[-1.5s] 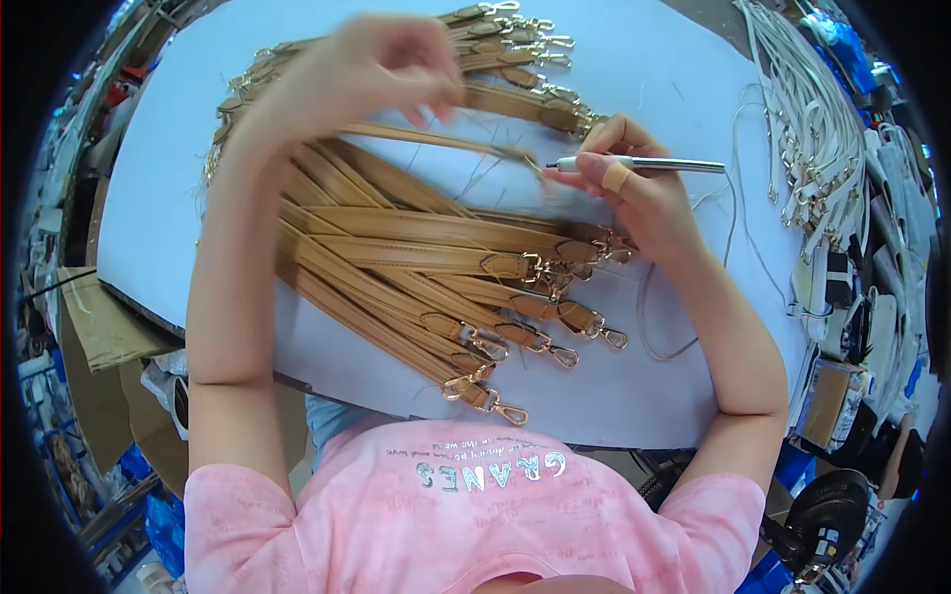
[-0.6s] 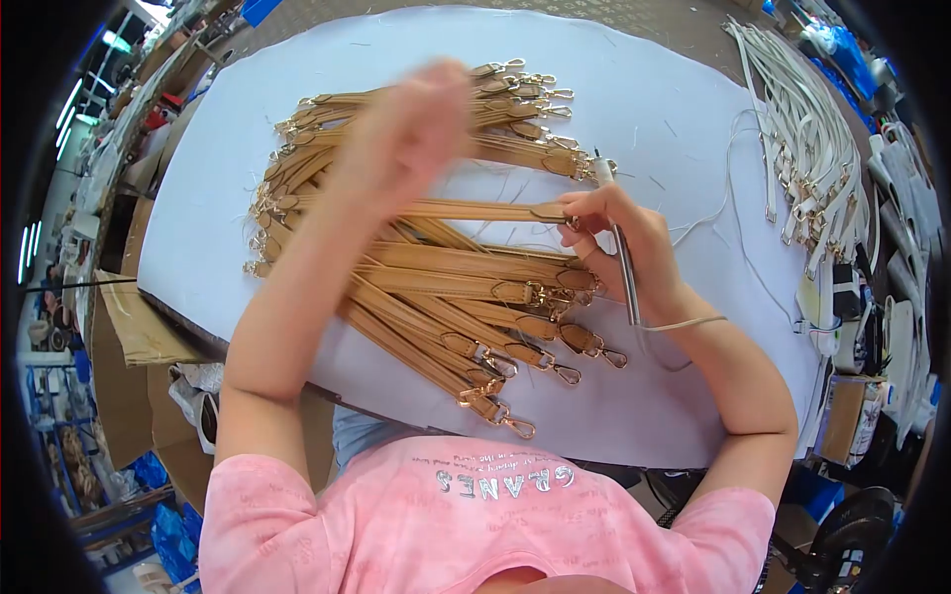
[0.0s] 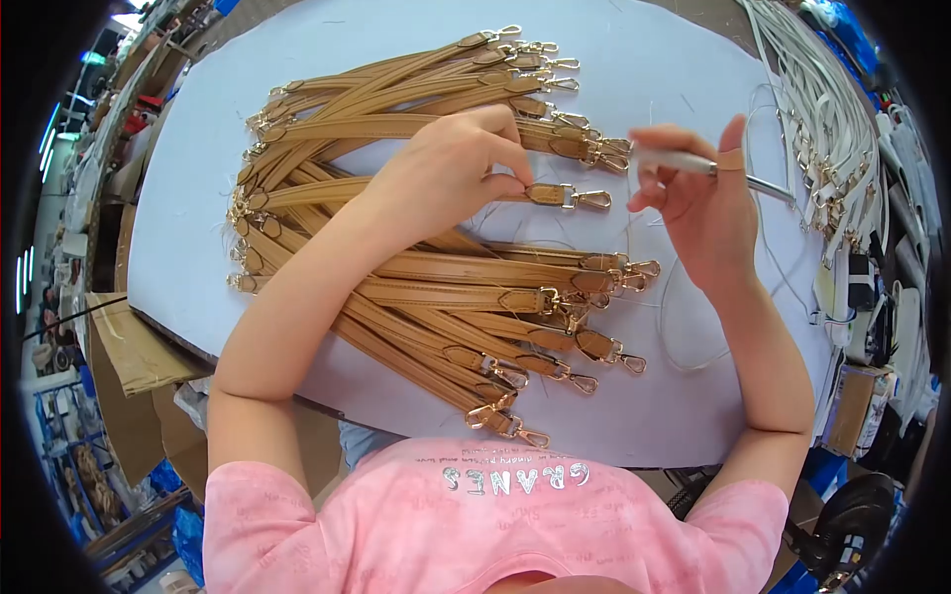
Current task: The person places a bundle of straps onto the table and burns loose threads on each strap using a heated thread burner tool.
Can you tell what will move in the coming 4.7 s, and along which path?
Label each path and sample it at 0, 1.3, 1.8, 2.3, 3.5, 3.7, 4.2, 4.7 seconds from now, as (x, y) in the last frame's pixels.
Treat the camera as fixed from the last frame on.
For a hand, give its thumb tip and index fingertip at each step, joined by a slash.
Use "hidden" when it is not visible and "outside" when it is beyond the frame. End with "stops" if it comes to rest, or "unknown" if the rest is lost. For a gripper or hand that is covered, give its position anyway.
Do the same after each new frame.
silver thread burner pen: (710, 168) (646, 194) (647, 197) (648, 183) (715, 162) (708, 166) (693, 179) (658, 176)
tan strap with metal clasps: (357, 189) (383, 185) (385, 185) (376, 185) (397, 166) stops
tan strap with metal clasps: hidden hidden hidden hidden (437, 239) (371, 207) (368, 210) (386, 203)
left hand: (518, 188)/(526, 167) (530, 204)/(528, 188) (534, 199)/(530, 183) (532, 184)/(534, 182) (562, 278)/(566, 262) (512, 196)/(522, 186) (521, 212)/(531, 192) (546, 211)/(561, 198)
right hand: (718, 118)/(638, 122) (582, 204)/(597, 197) (580, 205)/(595, 197) (582, 183)/(594, 183) (665, 138)/(662, 126) (664, 143)/(661, 125) (639, 164)/(639, 153) (610, 168)/(615, 179)

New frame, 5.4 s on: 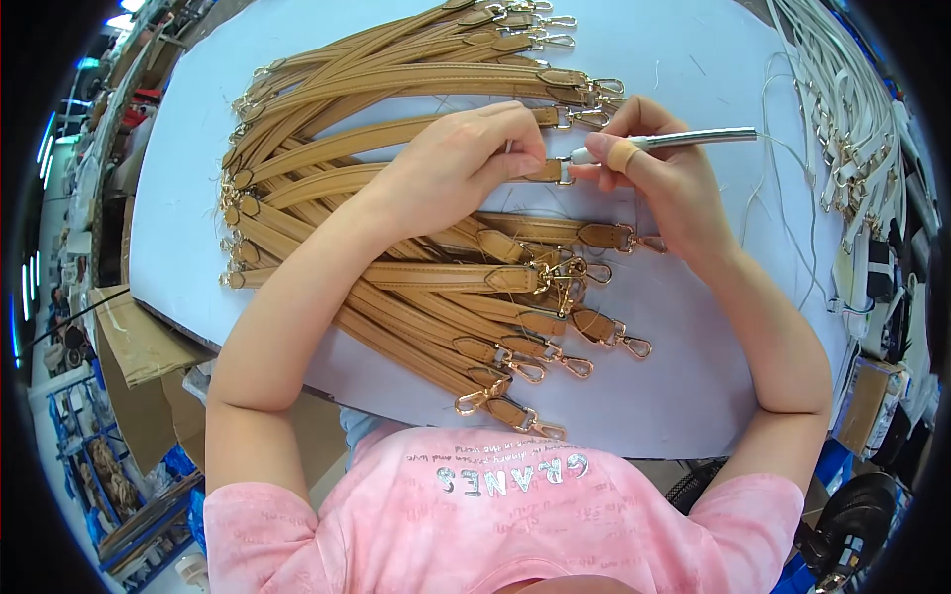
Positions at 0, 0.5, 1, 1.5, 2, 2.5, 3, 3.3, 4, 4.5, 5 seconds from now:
silver thread burner pen: (663, 141) (655, 145) (666, 133) (656, 150) (658, 154) (729, 109) (666, 145) (662, 150) (660, 151) (657, 158) (676, 151)
tan strap with metal clasps: (364, 177) (363, 178) (362, 178) (364, 179) (366, 177) (342, 179) (373, 166) (362, 163) (364, 161) (360, 163) (339, 156)
left hand: (538, 159)/(529, 154) (534, 138)/(531, 138) (541, 175)/(553, 156) (542, 166)/(536, 156) (542, 166)/(534, 156) (528, 175)/(540, 144) (542, 168)/(548, 156) (534, 175)/(539, 172) (534, 174)/(537, 172) (534, 183)/(535, 174) (530, 131)/(534, 113)
right hand: (596, 139)/(607, 149) (582, 147)/(597, 155) (619, 125)/(623, 140) (579, 162)/(600, 164) (576, 167)/(598, 165) (683, 75)/(663, 72) (599, 147)/(615, 161) (589, 152)/(607, 161) (581, 156)/(604, 162) (579, 173)/(604, 176) (594, 158)/(612, 163)

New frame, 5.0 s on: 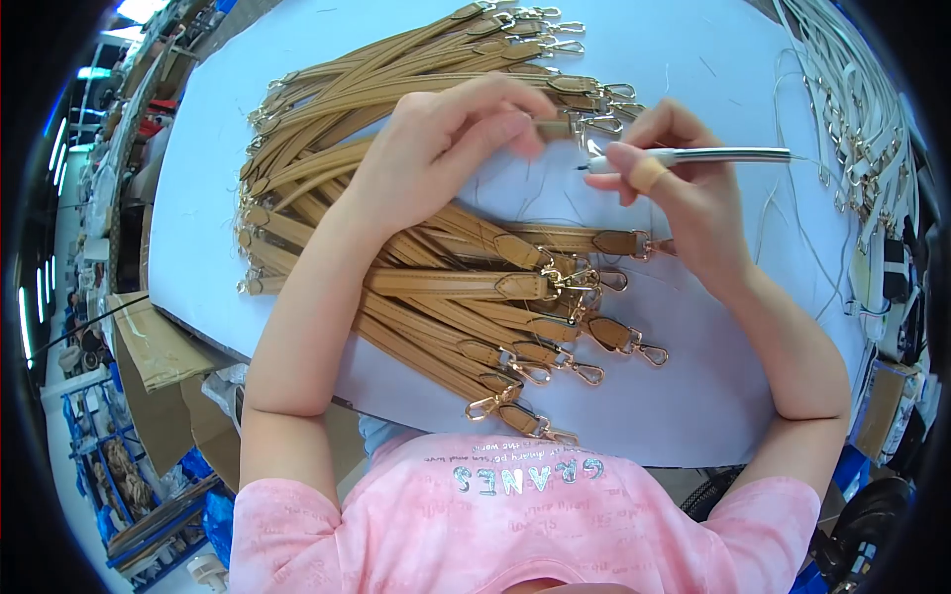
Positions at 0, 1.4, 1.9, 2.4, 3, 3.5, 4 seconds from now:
silver thread burner pen: (688, 156) (685, 146) (673, 155) (672, 155) (667, 165) (666, 167) (703, 145)
tan strap with metal clasps: (354, 169) (388, 147) stops
tan strap with metal clasps: (409, 205) (394, 162) (397, 163) (397, 162) (386, 166) (390, 163) (387, 158)
left hand: (541, 141)/(545, 122) (558, 182)/(568, 173) (555, 159)/(551, 157) (552, 152)/(552, 152) (549, 181)/(548, 177) (549, 160)/(547, 162) (539, 174)/(538, 159)
right hand: (606, 166)/(624, 171) (622, 141)/(639, 154) (598, 157)/(622, 166) (595, 157)/(619, 166) (590, 177)/(615, 180) (587, 179)/(616, 179) (623, 143)/(642, 154)

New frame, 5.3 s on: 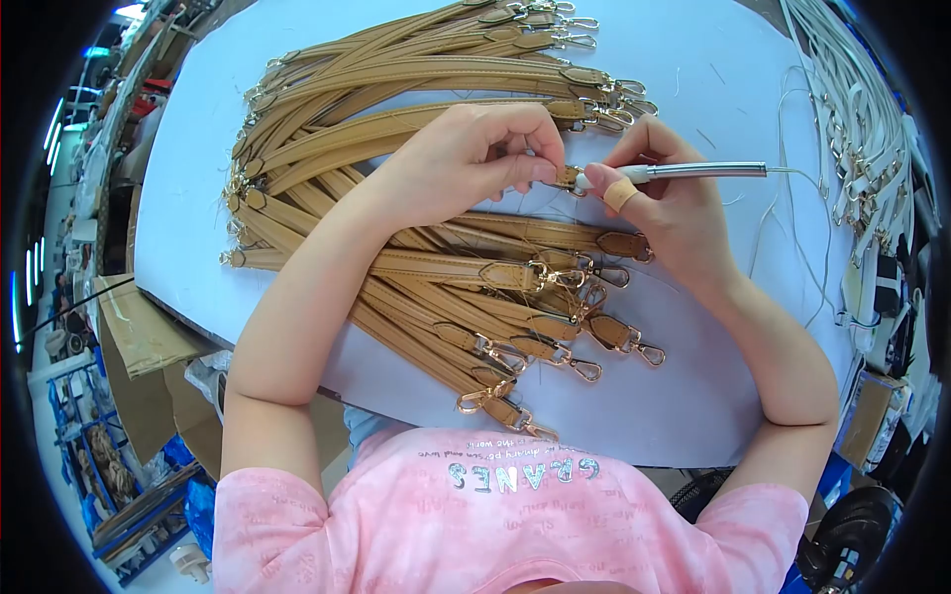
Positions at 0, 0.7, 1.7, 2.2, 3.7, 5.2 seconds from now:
silver thread burner pen: (673, 171) (676, 159) (770, 143) (751, 143) (666, 159) (667, 170)
tan strap with metal clasps: (377, 150) (382, 145) (415, 109) stops
tan strap with metal clasps: (468, 221) (468, 221) (440, 204) (434, 198) (407, 192) (405, 195)
left hand: (549, 175)/(550, 169) (549, 170)/(551, 167) (583, 229)/(581, 203) (560, 207)/(562, 181) (554, 149)/(547, 162) (547, 178)/(547, 175)
right hand: (592, 175)/(614, 173) (601, 159)/(619, 164) (717, 106)/(706, 114) (693, 106)/(688, 125) (587, 168)/(611, 170) (590, 191)/(623, 190)

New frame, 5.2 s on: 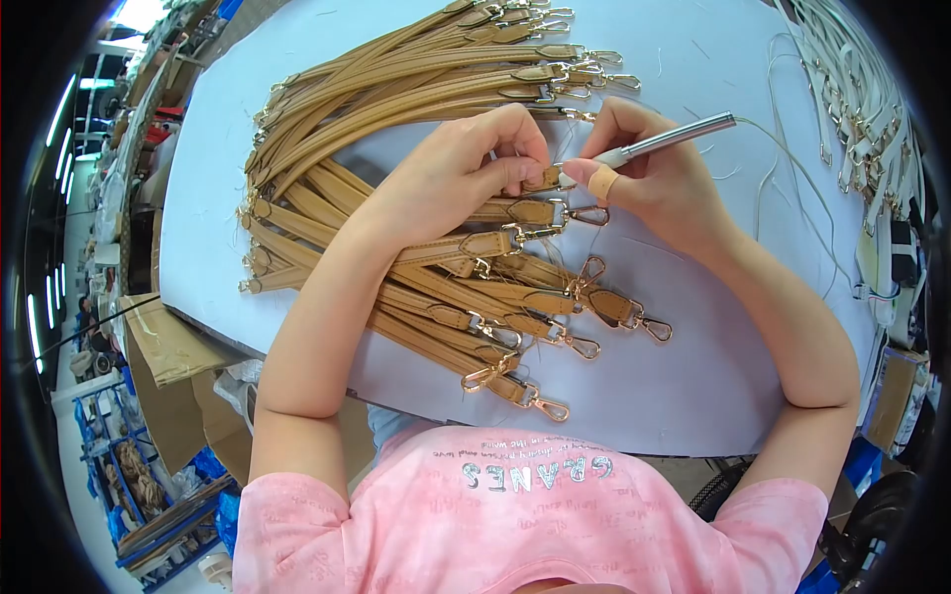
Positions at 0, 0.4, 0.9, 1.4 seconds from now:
silver thread burner pen: (646, 146) (648, 147) (694, 103) (674, 112)
left hand: (532, 168)/(533, 165) (532, 162)/(533, 161) (520, 165)/(518, 152) (548, 180)/(544, 157)
right hand: (573, 175)/(606, 171) (572, 177)/(603, 170) (632, 93)/(637, 104) (616, 112)/(624, 123)

